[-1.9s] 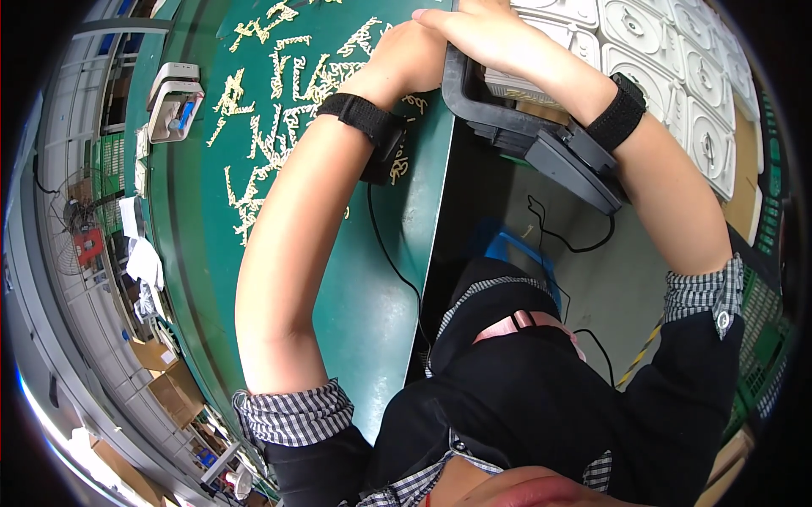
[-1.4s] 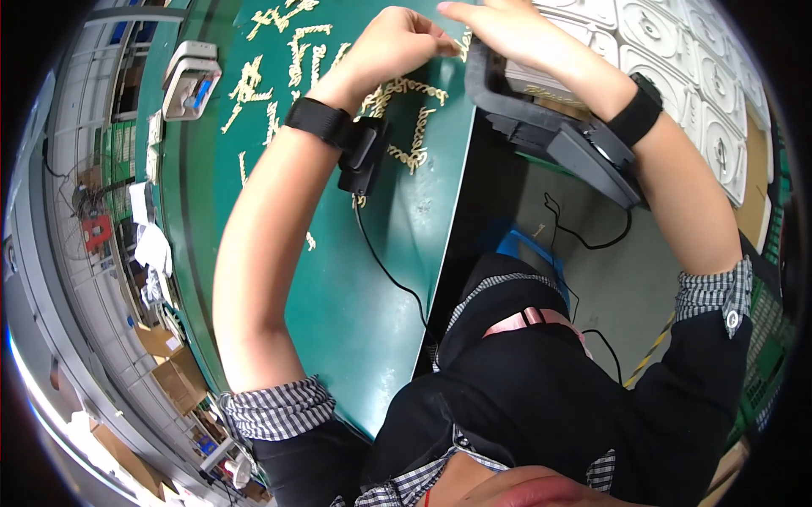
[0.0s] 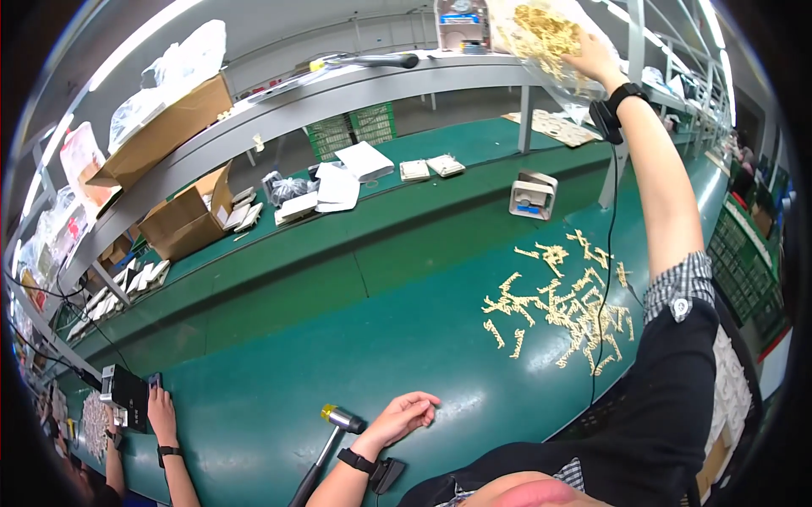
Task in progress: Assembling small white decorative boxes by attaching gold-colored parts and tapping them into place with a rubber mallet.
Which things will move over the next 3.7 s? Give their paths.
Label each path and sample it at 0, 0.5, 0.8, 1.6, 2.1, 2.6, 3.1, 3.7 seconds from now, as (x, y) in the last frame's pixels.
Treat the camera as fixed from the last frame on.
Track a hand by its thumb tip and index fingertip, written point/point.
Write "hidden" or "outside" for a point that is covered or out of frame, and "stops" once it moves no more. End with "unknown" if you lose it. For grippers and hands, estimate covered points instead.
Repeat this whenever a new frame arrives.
handful of gold lettering pieces: (553, 41) (550, 28) (569, 61) (611, 206) (615, 296) hidden hidden hidden
left hand: (425, 401)/(437, 401) (427, 402)/(441, 404) (426, 403)/(440, 403) (422, 403)/(436, 405) (420, 400)/(432, 401) (408, 398)/(421, 398) (403, 388)/(417, 385) (418, 393)/(429, 391)
right hand: (566, 53)/(575, 30) (550, 40)/(564, 30) (592, 38)/(574, 28) unknown

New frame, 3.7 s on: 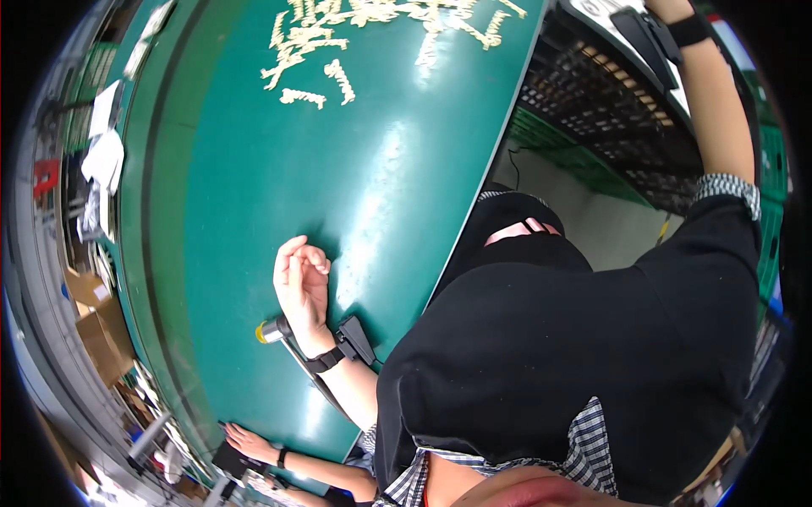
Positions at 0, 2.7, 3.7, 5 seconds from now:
left hand: (301, 254)/(312, 234) (321, 259)/(335, 241) (322, 251)/(334, 233) unknown

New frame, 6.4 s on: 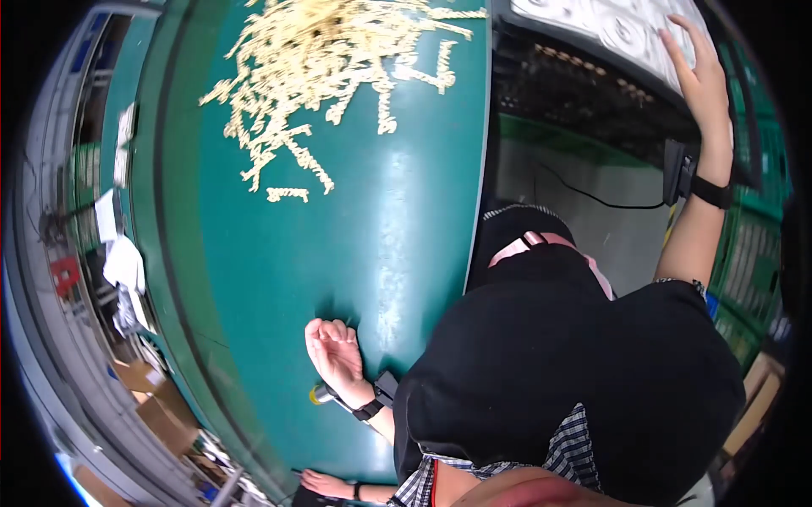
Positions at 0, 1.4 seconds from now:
left hand: (316, 340)/(319, 318) (580, 258)/(589, 229)
right hand: (664, 31)/(665, 14) (678, 76)/(678, 87)

